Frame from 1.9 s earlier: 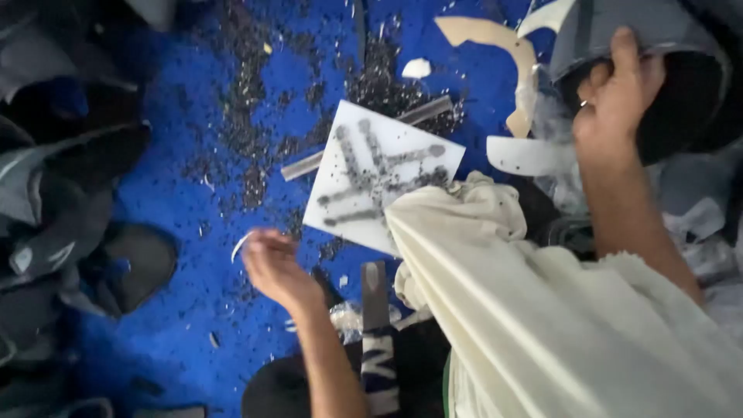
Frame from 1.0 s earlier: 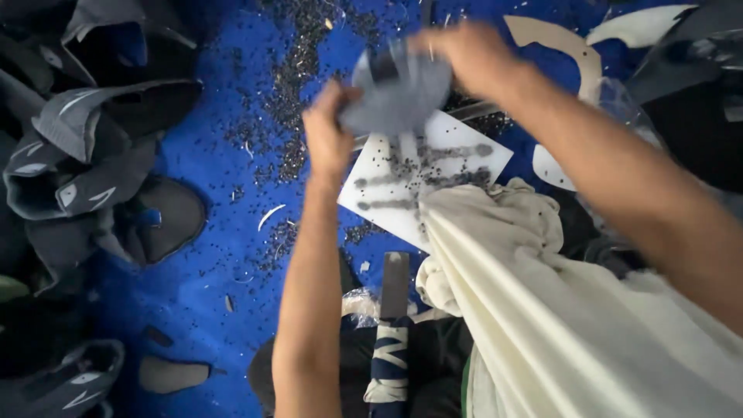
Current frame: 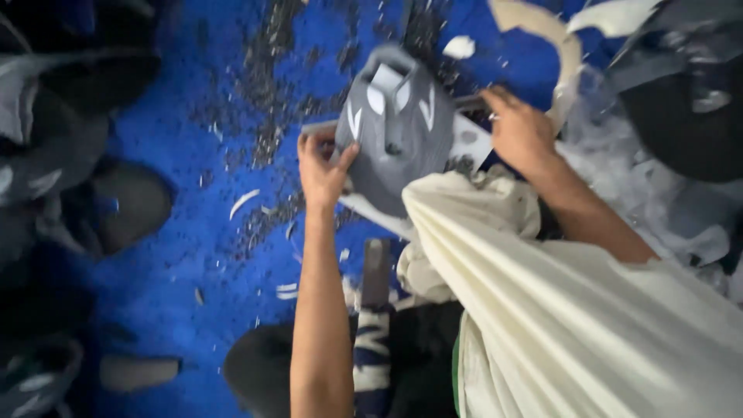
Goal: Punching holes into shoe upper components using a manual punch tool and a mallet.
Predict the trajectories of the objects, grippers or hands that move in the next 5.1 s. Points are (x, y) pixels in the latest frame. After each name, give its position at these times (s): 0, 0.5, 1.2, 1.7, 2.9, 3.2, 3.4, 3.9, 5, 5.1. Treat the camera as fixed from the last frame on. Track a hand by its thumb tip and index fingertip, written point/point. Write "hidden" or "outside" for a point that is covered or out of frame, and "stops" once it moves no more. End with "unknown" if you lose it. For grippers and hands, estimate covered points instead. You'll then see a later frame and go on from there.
flat metal striking bar with cloth-wrapped handle: (373, 313) (373, 313) (311, 266) (370, 232) (394, 191) (308, 331) (366, 232) (296, 379) (367, 205) (357, 222)
slim steel hole punch: (492, 116) (412, 111) (404, 134) (424, 94) (411, 79) (408, 75) (403, 108) (406, 67) (381, 120) (379, 125)
left hand: (357, 148)/(333, 137) (375, 228)/(342, 203) (386, 330)/(323, 286) (402, 262)/(376, 254) (410, 225)/(379, 211) (396, 273)/(359, 279) (411, 220)/(376, 208) (396, 319)/(315, 299) (387, 243)/(369, 244) (388, 240)/(366, 240)
right hand: (495, 120)/(483, 96) (407, 113)/(404, 110) (403, 140)/(385, 130) (420, 89)/(414, 100) (401, 125)/(387, 113) (400, 72)/(398, 80) (401, 100)/(389, 100) (400, 63)/(397, 70) (373, 144)/(362, 141) (373, 132)/(367, 125)

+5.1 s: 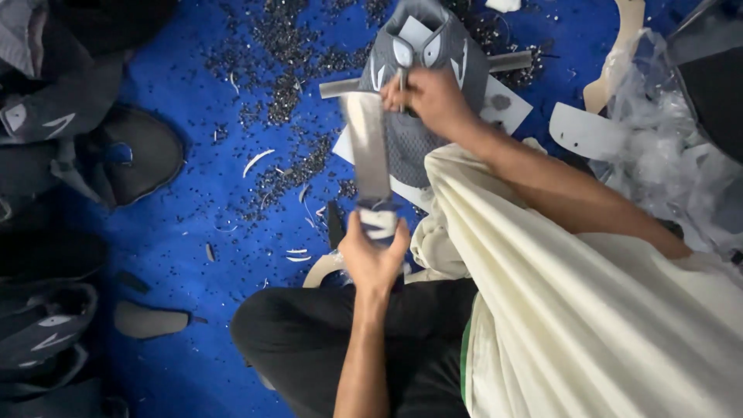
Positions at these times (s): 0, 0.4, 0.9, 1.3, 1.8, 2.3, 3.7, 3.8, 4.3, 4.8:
flat metal striking bar with cloth-wrapped handle: (373, 192) (368, 217) (364, 235) (313, 323) (317, 198) (372, 206) (368, 283) stops
slim steel hole punch: (402, 88) (399, 99) (399, 88) (410, 40) (415, 18) (452, 17) hidden hidden (464, 138) (410, 115)
gray shoe upper with white markings: (713, 81) (713, 81) (713, 81) (713, 81) (713, 81) hidden (640, 45) (521, 78) (362, 227) (275, 162)
left hand: (404, 212)/(381, 211) (409, 211)/(378, 207) (397, 222)/(361, 203) (400, 256)/(346, 245) (386, 230)/(351, 225) (399, 233)/(381, 216) (346, 240)/(340, 229) (355, 230)/(330, 204) (338, 181)/(328, 169) (332, 182)/(332, 131)
right hand: (394, 96)/(388, 88) (400, 92)/(391, 89) (400, 81)/(389, 79) (399, 39)/(397, 42) (407, 8)/(406, 19) (456, 2)/(446, 3) (588, 110)/(595, 95) (523, 150)/(523, 102) (450, 148)/(447, 98) (401, 150)/(367, 102)

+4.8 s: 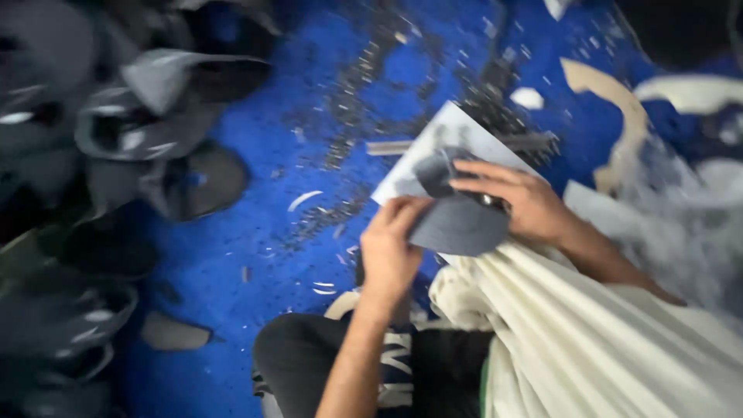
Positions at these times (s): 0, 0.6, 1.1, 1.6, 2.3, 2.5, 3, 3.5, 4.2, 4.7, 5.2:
flat metal striking bar with cloth-wrapped handle: (397, 337) (397, 337) (397, 337) (414, 339) (437, 342) (444, 315) (484, 240) (397, 347) (431, 307) (432, 328) (403, 293)
slim steel hole punch: (490, 200) (510, 148) hidden hidden (533, 176) (514, 166) (511, 161) (508, 156) (512, 157) (516, 143) (521, 135)
gray shoe upper with white markings: (455, 203) (477, 154) (468, 167) (495, 195) (509, 176) stops
left hand: (416, 237)/(430, 198) (423, 185)/(453, 165) (455, 233)/(465, 200) (475, 282)/(482, 258) (450, 356)/(426, 312) (463, 336)/(434, 289) (487, 275)/(465, 262) (485, 297)/(450, 274) (491, 262)/(465, 247) (515, 271)/(476, 255) (502, 277)/(461, 254)
right hand: (476, 225)/(458, 182) (525, 160)/(496, 130) (500, 219)/(483, 181) (518, 227)/(512, 209) (522, 175)/(519, 174) (507, 168)/(506, 168) (502, 194)/(489, 187) (501, 164)/(498, 168) (505, 161)/(499, 159) (511, 140)/(506, 144) (523, 120)/(511, 122)

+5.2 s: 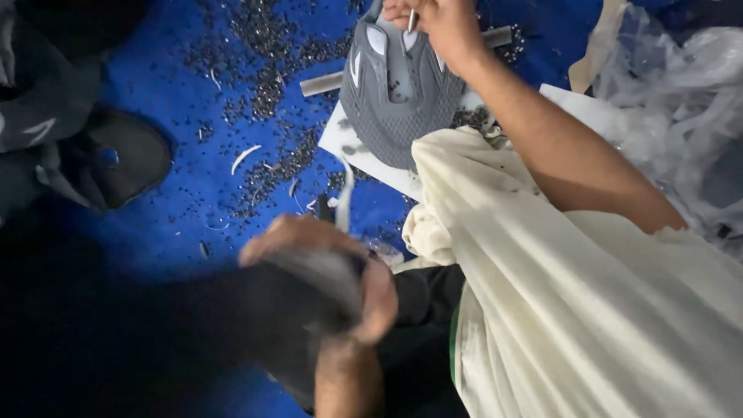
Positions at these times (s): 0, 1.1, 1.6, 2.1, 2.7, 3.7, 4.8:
flat metal striking bar with cloth-wrapped handle: (261, 313) (370, 176) (335, 310) (312, 338) (330, 286) (377, 273) (388, 278)
slim steel hole punch: (412, 20) hidden (378, 78) (375, 49) (374, 50) outside hidden
left hand: (384, 252)/(327, 235) (390, 210)/(368, 209) (388, 240)/(355, 236) (384, 257)/(333, 242) (382, 227)/(341, 215) (384, 287)/(366, 286) (313, 215)/(320, 209)
right hand: outside/(395, 4) (379, 96)/(362, 91) (373, 81)/(369, 85) (369, 54)/(366, 56) (371, 51)/(366, 52) outside outside

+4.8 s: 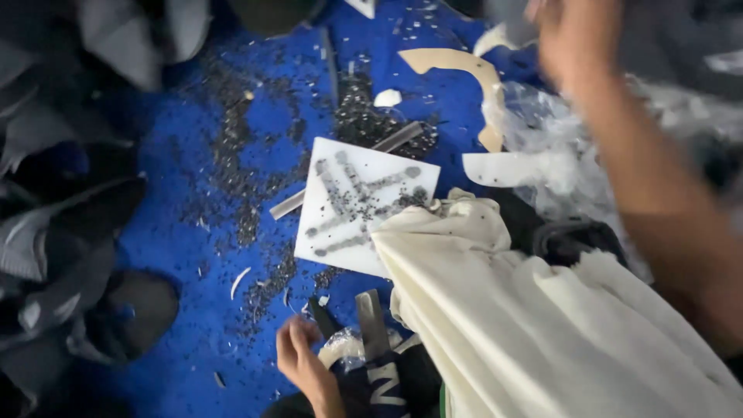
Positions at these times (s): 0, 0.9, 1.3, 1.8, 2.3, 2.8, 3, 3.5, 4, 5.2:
flat metal striking bar with cloth-wrapped handle: (380, 360) (380, 360) (380, 360) (380, 360) (356, 348) (357, 272) (324, 313) (351, 261) (342, 278) (337, 251)
slim steel hole punch: hidden hidden hidden (344, 169) (343, 191) (342, 171) (341, 163) (341, 177) (340, 190) (327, 156)
gray shoe upper with white markings: (517, 17) (299, 141) (324, 202) (315, 218) stops
left hand: (295, 324)/(302, 316) (265, 167)/(268, 153) (348, 253)/(357, 223) (385, 340)/(354, 315) (383, 368)/(336, 332) (385, 292)/(357, 292) (363, 320)/(343, 323) (375, 294)/(352, 292) (366, 287)/(336, 280) (365, 265)/(339, 272)
right hand: (538, 2)/(538, 9) (325, 107)/(303, 85) (399, 214)/(366, 196) (346, 183)/(343, 181) (343, 199)/(344, 200) (364, 200)/(336, 200) (336, 158)/(334, 167) (353, 200)/(334, 197) (337, 188)/(329, 187) (323, 164)/(313, 157)

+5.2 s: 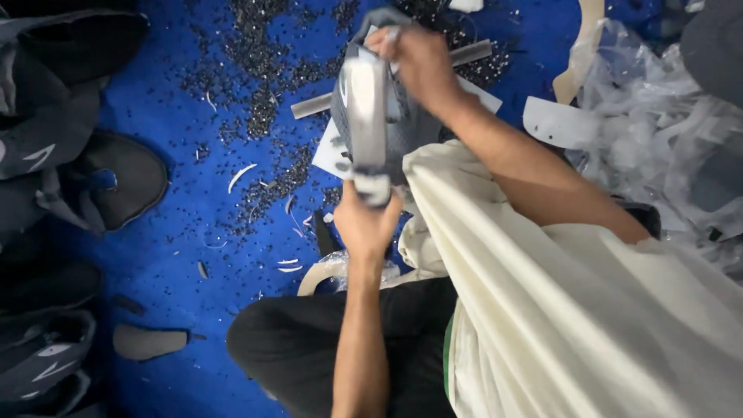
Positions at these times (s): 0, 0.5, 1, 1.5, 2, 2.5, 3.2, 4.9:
flat metal striking bar with cloth-wrapped handle: (369, 160) (267, 392) (263, 236) (308, 211) (333, 187) (349, 184) (383, 281) (393, 279)
slim steel hole punch: (391, 41) (373, 79) (367, 60) (373, 56) (378, 48) (374, 44) hidden hidden
gray shoe upper with white markings: (714, 49) (714, 49) (714, 49) (714, 49) (714, 49) (714, 49) (714, 49) outside
left hand: (396, 184)/(366, 184) (377, 321)/(344, 302) (368, 242)/(321, 241) (371, 229)/(335, 225) (378, 213)/(346, 207) (379, 202)/(355, 195) (389, 296)/(365, 287) outside
right hand: (384, 51)/(373, 38) (368, 83)/(362, 86) (360, 54)/(356, 60) (365, 53)/(362, 58) (371, 36)/(368, 43) (366, 50)/(357, 51) unknown

